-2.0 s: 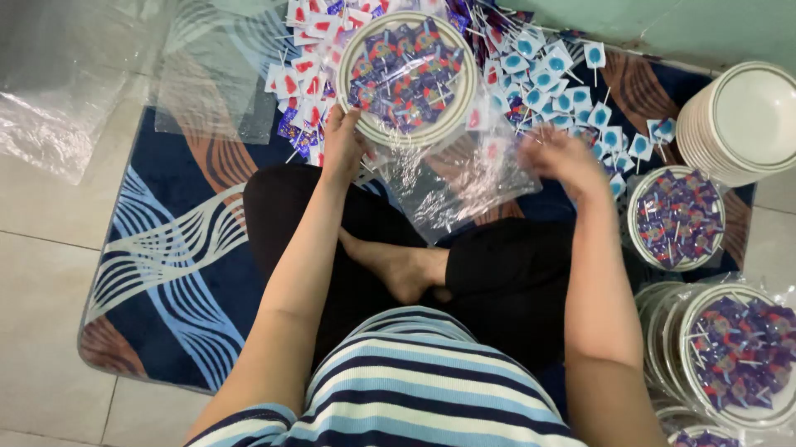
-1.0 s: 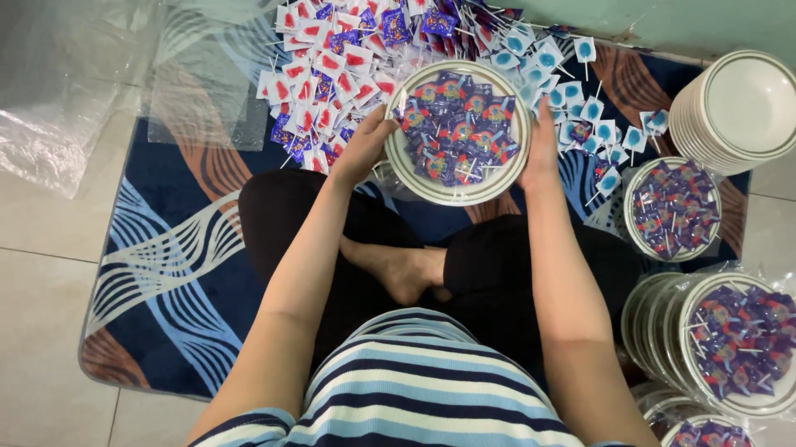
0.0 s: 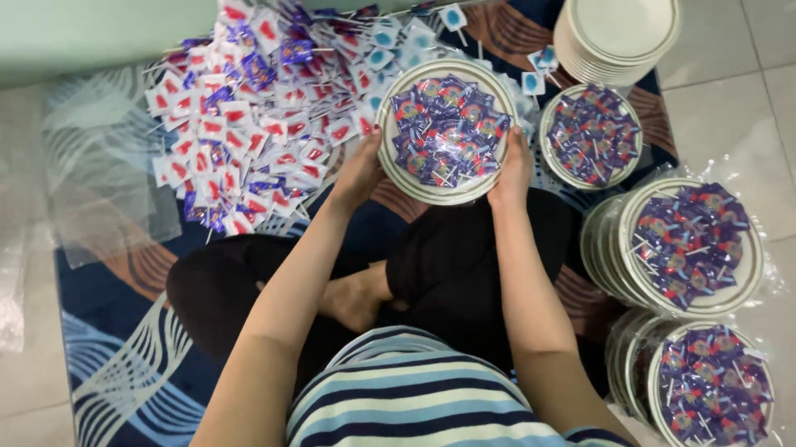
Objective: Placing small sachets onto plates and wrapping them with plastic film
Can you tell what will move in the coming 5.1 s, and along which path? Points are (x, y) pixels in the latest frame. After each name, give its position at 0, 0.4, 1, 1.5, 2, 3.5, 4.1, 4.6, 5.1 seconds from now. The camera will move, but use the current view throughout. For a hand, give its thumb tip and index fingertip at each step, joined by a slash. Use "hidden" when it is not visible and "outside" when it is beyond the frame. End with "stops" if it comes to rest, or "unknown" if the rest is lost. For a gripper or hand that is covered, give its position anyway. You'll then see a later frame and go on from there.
plastic-wrapped plate of purple lollipops: (446, 132) (541, 115) (597, 122) (591, 125) stops
cream plate with striped rim: (624, 17) (624, 17) (624, 17) (624, 17) (624, 17) outside (378, 149) (352, 174) (350, 176)
left hand: (383, 122)/(387, 125) (479, 100)/(483, 93) (550, 123)/(544, 108) (525, 131)/(524, 129) (528, 98)/(525, 98) (530, 12)/(538, 12) (321, 147)/(323, 139) (311, 190)/(311, 179) (310, 189)/(308, 180)
right hand: (512, 124)/(505, 120) (600, 123)/(594, 118) (649, 108)/(639, 120) (652, 98)/(646, 109) (657, 84)/(653, 87) (652, 22)/outside (423, 147)/(422, 139) (404, 158)/(411, 153) (404, 159)/(411, 154)

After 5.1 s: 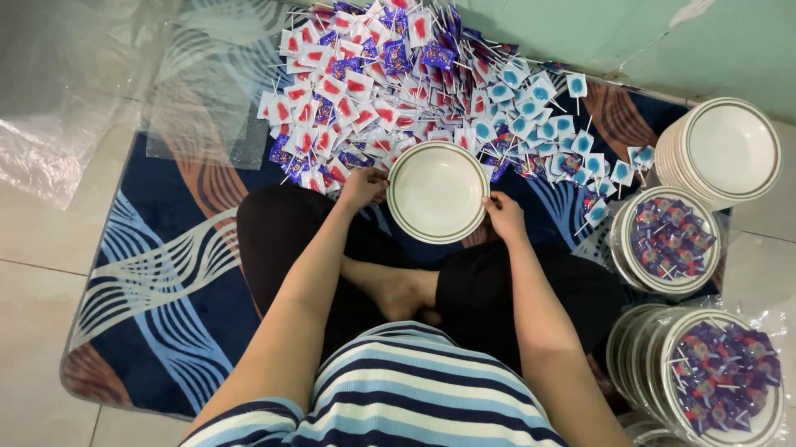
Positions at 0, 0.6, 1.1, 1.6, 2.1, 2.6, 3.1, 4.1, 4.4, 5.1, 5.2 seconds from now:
cream plate with striped rim: (438, 192) (437, 192) (437, 192) (437, 192) (437, 192) (437, 192) (437, 192) (475, 199) (457, 200) (459, 193) (456, 193)
clear plastic bag: (209, 89) (209, 89) (209, 89) (203, 96) (232, 104) (362, 112) (410, 103) (377, 123) (372, 126) (357, 129) (357, 128)
left hand: (391, 187)/(391, 178) (300, 135)/(298, 127) (240, 178)/(229, 160) (203, 182)/(181, 179) (201, 152)/(223, 160) (328, 126)/(328, 122) (399, 156)/(401, 154) (382, 157)/(381, 169) (384, 159)/(384, 169) (386, 159)/(391, 175) (395, 160)/(397, 172)
right hand: (483, 196)/(489, 193) (412, 144)/(412, 133) (274, 158)/(275, 141) (258, 140)/(264, 140) (317, 131)/(311, 111) (440, 109)/(445, 92) (480, 137)/(499, 120) (517, 195)/(524, 193) (495, 188)/(501, 184) (497, 186)/(500, 180) (493, 185)/(497, 179)

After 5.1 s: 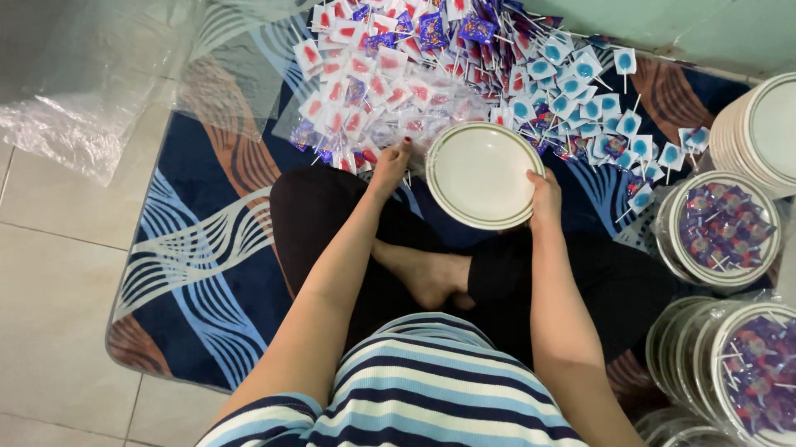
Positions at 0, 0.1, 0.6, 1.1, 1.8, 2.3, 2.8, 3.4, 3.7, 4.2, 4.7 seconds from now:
cream plate with striped rim: (484, 175) (481, 174) (466, 158) (461, 160) (479, 176) (521, 155) (516, 146) (547, 120) (556, 107) stops
clear plastic bag: (379, 109) (379, 109) (381, 99) (415, 102) (452, 112) (519, 107) (516, 113) (539, 139) (543, 134) (553, 124) (555, 123)
left hand: (408, 141)/(413, 157) (418, 142)/(419, 154) (429, 166)/(399, 125) (430, 177)/(420, 132) (441, 185)/(443, 162) (494, 196)/(490, 167) (478, 181)/(477, 154) (488, 214)/(493, 186) (482, 202)/(485, 176) (488, 178)/(494, 153) (477, 167)/(491, 163)
right hand: (524, 169)/(526, 164) (520, 168)/(523, 161) (512, 169)/(525, 161) (513, 174)/(514, 170) (537, 166)/(549, 143) (556, 177)/(572, 180) (516, 186)/(532, 180) (539, 158)/(547, 156) (550, 144)/(548, 136) (532, 195)/(536, 187) (574, 188)/(583, 182)

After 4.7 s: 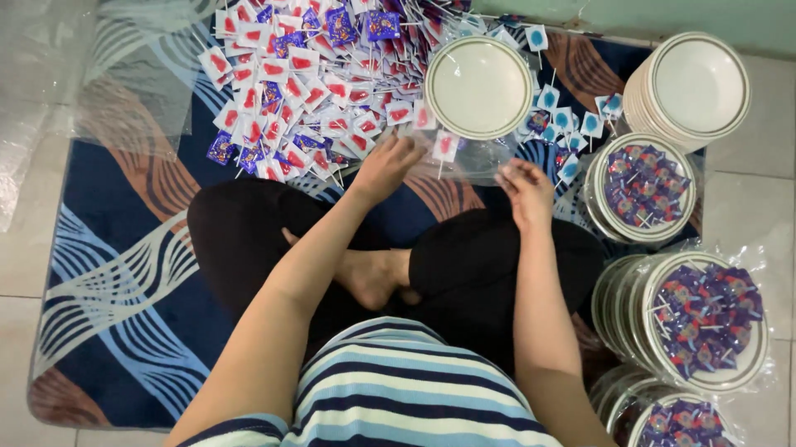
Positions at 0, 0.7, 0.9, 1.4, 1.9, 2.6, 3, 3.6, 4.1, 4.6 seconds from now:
cream plate with striped rim: (478, 88) (483, 88) (483, 88) (485, 90) (481, 85) (482, 89) (481, 97) (470, 101) (472, 94) (480, 109)
left hand: (407, 159)/(420, 153) (425, 105)/(437, 113) (430, 110)/(443, 106) (431, 109)/(437, 111) (429, 134)/(420, 118) (419, 144)/(429, 129) (431, 119)/(430, 124) (411, 100)/(425, 112) (423, 132)/(413, 112) (432, 147)/(438, 125)
right hand: (505, 168)/(513, 161) (516, 142)/(514, 150) (525, 134)/(521, 141) (534, 130)/(523, 131) (528, 140)/(538, 139) (521, 146)/(517, 147) (509, 139)/(514, 152) (526, 124)/(524, 144) (525, 130)/(531, 129) (526, 134)/(517, 131)

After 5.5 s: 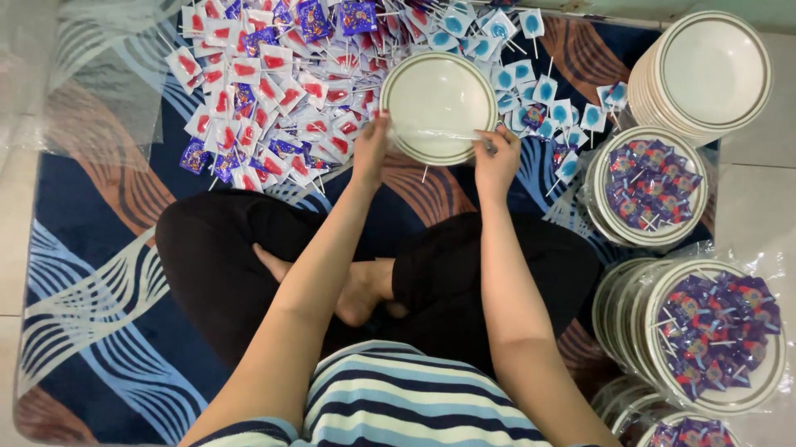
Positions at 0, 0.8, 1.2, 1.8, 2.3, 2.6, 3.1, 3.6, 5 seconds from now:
cream plate with striped rim: (438, 108) (399, 157) (391, 175) (400, 168) stops
clear plastic bag: (438, 112) (403, 162) (397, 180) (403, 171) (404, 171) (404, 171) (405, 174) (397, 173) (398, 172)
lollipop in purple sachet: hidden hidden hidden (459, 97) (454, 86) (454, 98) (409, 210) (403, 160) (388, 145)
left hand: (393, 111)/(390, 115) (344, 129)/(338, 126) (343, 164)/(338, 155) (346, 163)/(337, 154) (335, 157)/(334, 151) (349, 172)/(344, 153) (378, 190)/(368, 183) (373, 198)/(363, 191) (375, 176)/(358, 182)
right hand: (474, 142)/(481, 132) (455, 160)/(455, 150) (441, 172)/(441, 170) (454, 126)/(454, 118) (459, 108)/(463, 110) (472, 103)/(469, 102) (445, 213)/(435, 208) (399, 208)/(407, 192) (505, 165)/(506, 158)

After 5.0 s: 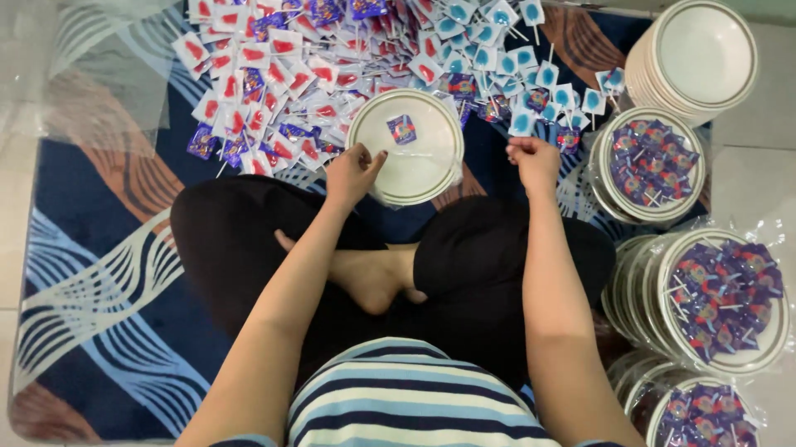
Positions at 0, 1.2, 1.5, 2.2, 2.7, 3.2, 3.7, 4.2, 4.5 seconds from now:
blue lollipop in purple-backed sachet: (522, 123) (417, 122) stops
blue lollipop in purple-backed sachet: hidden hidden hidden (518, 133) (493, 142) (409, 187) (382, 132) (383, 140) (383, 140)
left hand: (385, 157)/(367, 165) (397, 189)/(357, 166) (390, 172)/(357, 163) (383, 167)/(369, 167) (380, 170)/(367, 169) (384, 169)/(371, 169) (384, 185)/(369, 174) stops
right hand: (509, 148)/(510, 141) (407, 175)/(425, 163) (448, 177)/(443, 174) (508, 148)/(513, 140) (510, 148)/(510, 146) (435, 200)/(433, 197) (395, 161)/(403, 167) (495, 157)/(491, 153) (498, 141)/(514, 107)

